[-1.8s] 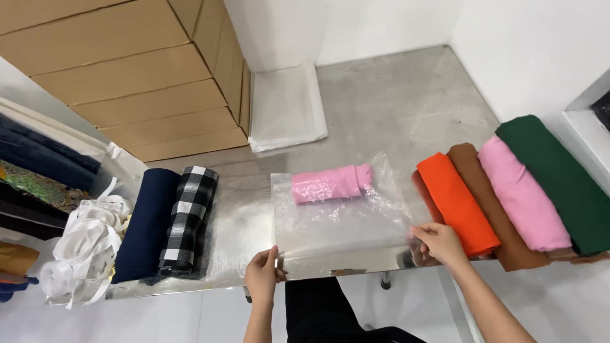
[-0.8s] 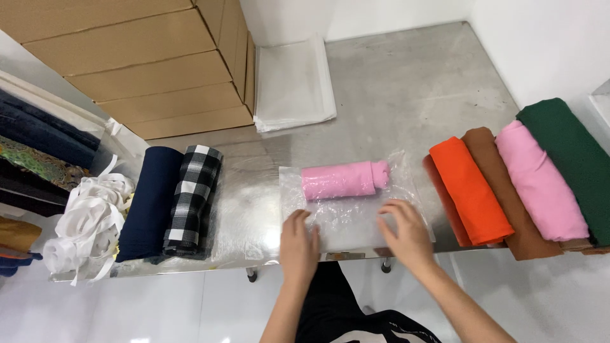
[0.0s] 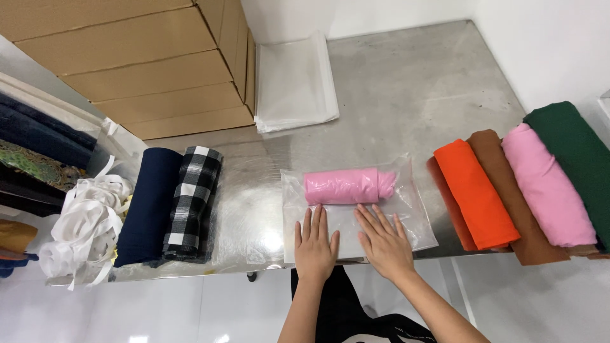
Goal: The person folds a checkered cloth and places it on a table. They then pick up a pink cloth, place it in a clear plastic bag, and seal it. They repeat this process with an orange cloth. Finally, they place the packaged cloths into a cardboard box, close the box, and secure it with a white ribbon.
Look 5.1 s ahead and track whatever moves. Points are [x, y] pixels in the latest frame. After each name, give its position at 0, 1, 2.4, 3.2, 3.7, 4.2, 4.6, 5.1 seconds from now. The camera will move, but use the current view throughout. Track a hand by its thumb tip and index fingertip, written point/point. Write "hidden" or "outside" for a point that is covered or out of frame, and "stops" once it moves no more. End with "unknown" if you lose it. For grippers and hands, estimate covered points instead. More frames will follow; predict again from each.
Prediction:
pink cloth roll in clear plastic bag: [349, 187] [351, 190] [348, 184] [351, 191] [354, 202] [355, 214] [356, 218] [358, 223]
left hand: [338, 232]/[324, 211] [330, 234]/[309, 214] [290, 208]/[281, 211] [282, 208]/[284, 206] [286, 229]/[289, 229] [286, 238]/[287, 244] [290, 238]/[288, 242] [289, 242]/[288, 246]
right hand: [361, 234]/[356, 213] [403, 229]/[410, 204] [414, 204]/[420, 208] [437, 194]/[432, 198] [438, 205]/[436, 209] [431, 222]/[429, 227] [431, 232]/[431, 238] [435, 236]/[435, 244]

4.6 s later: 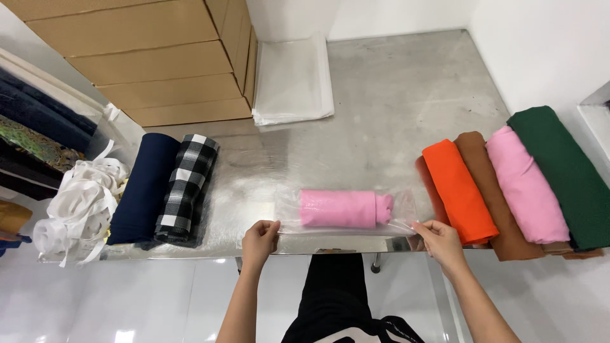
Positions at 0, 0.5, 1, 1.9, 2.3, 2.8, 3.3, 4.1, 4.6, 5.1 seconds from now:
pink cloth roll in clear plastic bag: [345, 209] [346, 214] [347, 218] [346, 221] [370, 183] [401, 152] stops
clear plastic zip bag: [293, 81] [293, 81] [293, 81] [293, 81] [293, 81] [293, 81] [292, 72] [326, 124] [343, 194] [296, 194]
left hand: [280, 224]/[278, 229] [279, 228]/[278, 232] [277, 227]/[277, 233] [277, 229]/[281, 232] [292, 222]/[279, 204] [293, 191]/[277, 173] [299, 176]/[280, 157] [287, 183]/[279, 166] [294, 220]/[299, 212] [304, 240]/[308, 231]
right hand: [414, 225]/[415, 231] [418, 229]/[418, 236] [416, 234]/[426, 233] [355, 235]/[354, 200] [375, 198]/[385, 172] [400, 155]/[411, 132] [320, 110]/[326, 106] [384, 151]/[378, 150] [412, 173]/[400, 170] [378, 208]/[371, 208]

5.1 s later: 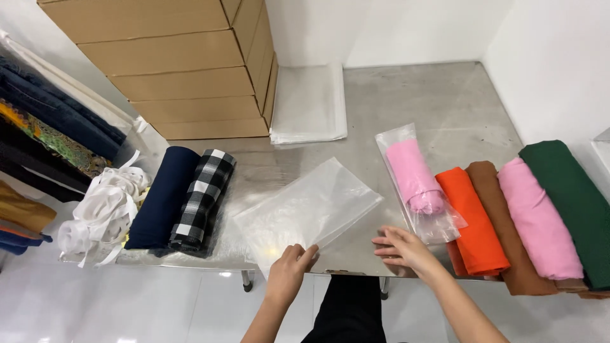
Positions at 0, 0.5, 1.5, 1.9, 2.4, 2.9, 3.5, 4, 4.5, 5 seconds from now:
clear plastic zip bag: [305, 212] [321, 223] [339, 182] [336, 190] [331, 194] [332, 195] [318, 192] [331, 189] stops
left hand: [310, 258]/[314, 249] [329, 255]/[330, 239] [293, 234]/[292, 225] [264, 245]/[269, 244] [287, 268]/[287, 271] [282, 272]/[283, 288] [251, 250]/[249, 265] [268, 265]/[267, 270] [319, 264]/[310, 244] [313, 266]/[310, 252]
right hand: [385, 231]/[378, 230] [350, 237]/[345, 239] [366, 212]/[362, 198] [380, 249]/[384, 229] [329, 260]/[328, 273] [283, 273]/[280, 295] [340, 246]/[340, 261] [418, 233]/[412, 251] stops

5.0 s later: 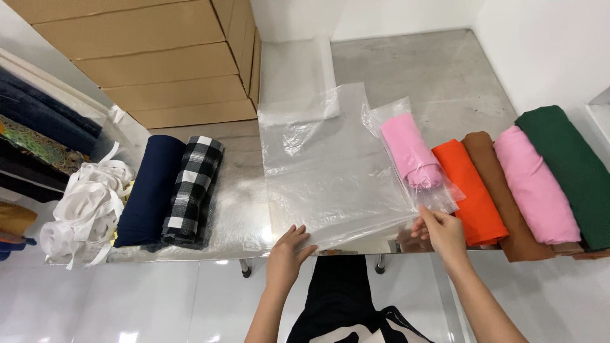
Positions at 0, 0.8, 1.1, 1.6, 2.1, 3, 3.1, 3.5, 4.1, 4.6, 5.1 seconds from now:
clear plastic zip bag: [330, 170] [328, 177] [325, 182] [331, 161] [371, 151] [349, 161] stops
orange cloth roll: [470, 192] [470, 192] [470, 192] [470, 192] [470, 192] [463, 207] stops
left hand: [314, 248]/[310, 234] [305, 206]/[303, 191] [302, 204]/[301, 188] [301, 211]/[305, 185] [331, 219]/[335, 197] [325, 232]/[321, 213] [325, 232]/[321, 213] [325, 233]/[321, 214] [325, 233]/[321, 215] [324, 234]/[320, 215] [306, 250]/[316, 231]
right hand: [421, 208]/[417, 227] [332, 219]/[322, 217] [316, 227]/[308, 202] [315, 153]/[317, 114] [361, 228]/[351, 219] [464, 214]/[474, 206] [460, 218]/[475, 208] [453, 217]/[476, 210] [449, 206]/[456, 211] [449, 201]/[481, 167] [459, 206]/[472, 166]

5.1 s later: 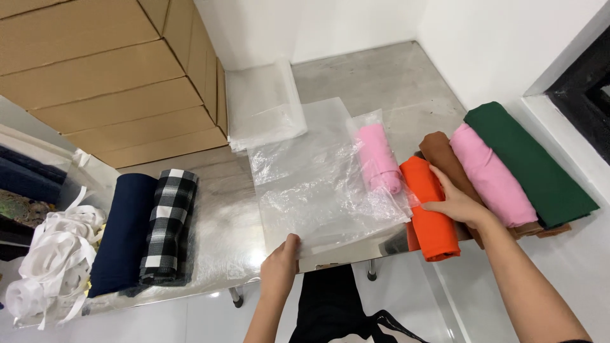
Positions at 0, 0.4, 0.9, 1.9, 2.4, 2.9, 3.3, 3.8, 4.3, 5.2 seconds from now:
clear plastic zip bag: [319, 179] [318, 186] [322, 185] [320, 200] [321, 198] [310, 207] [315, 220] [316, 219] [315, 211] [309, 221]
orange cloth roll: [430, 209] [439, 195] [367, 240] [322, 192] [321, 192] [292, 174] [294, 186] [290, 180] [271, 161] [275, 165]
left hand: [288, 271]/[296, 249] [298, 241]/[309, 223] [305, 252]/[318, 212] [273, 263]/[271, 249] [285, 244]/[268, 235] [282, 248]/[254, 235] [253, 249]/[230, 245] [267, 235]/[238, 235] [271, 238]/[246, 239] [275, 243]/[256, 237]
right hand: [423, 205]/[430, 166] [435, 195]/[425, 150] [363, 231]/[342, 203] [330, 195]/[336, 176] [325, 233]/[315, 209] [292, 206]/[283, 186] [295, 223]/[283, 204] [294, 213]/[280, 200] [275, 190]/[260, 179] [324, 217]/[329, 195]

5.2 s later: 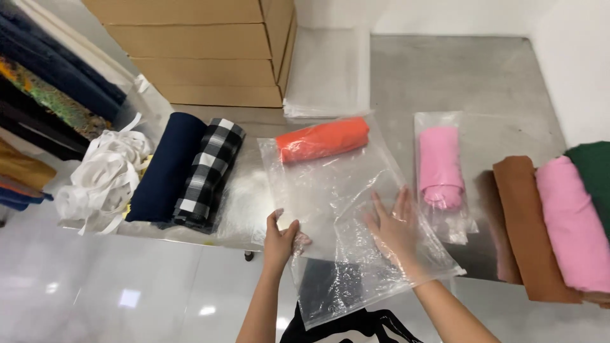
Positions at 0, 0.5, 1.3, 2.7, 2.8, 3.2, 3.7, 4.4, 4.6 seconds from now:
pink cloth roll in clear plastic bag: [440, 168] [440, 168] [436, 169] [476, 189] [479, 189] [474, 189] [469, 187] [475, 188] [475, 188]
left hand: [307, 223]/[288, 211] [298, 225]/[282, 212] [300, 235]/[273, 218] [293, 232]/[260, 218] [294, 233]/[259, 219] [293, 232]/[262, 218] [292, 233]/[267, 217] [306, 180]/[292, 161] [324, 140]/[320, 126]
right hand: [362, 211]/[372, 190] [396, 274]/[387, 240] [436, 216]/[438, 202] [453, 229]/[452, 205] [454, 229]/[460, 203] [465, 201]/[489, 185] [465, 203]/[488, 186] [380, 157]/[385, 132] [343, 131]/[338, 115]

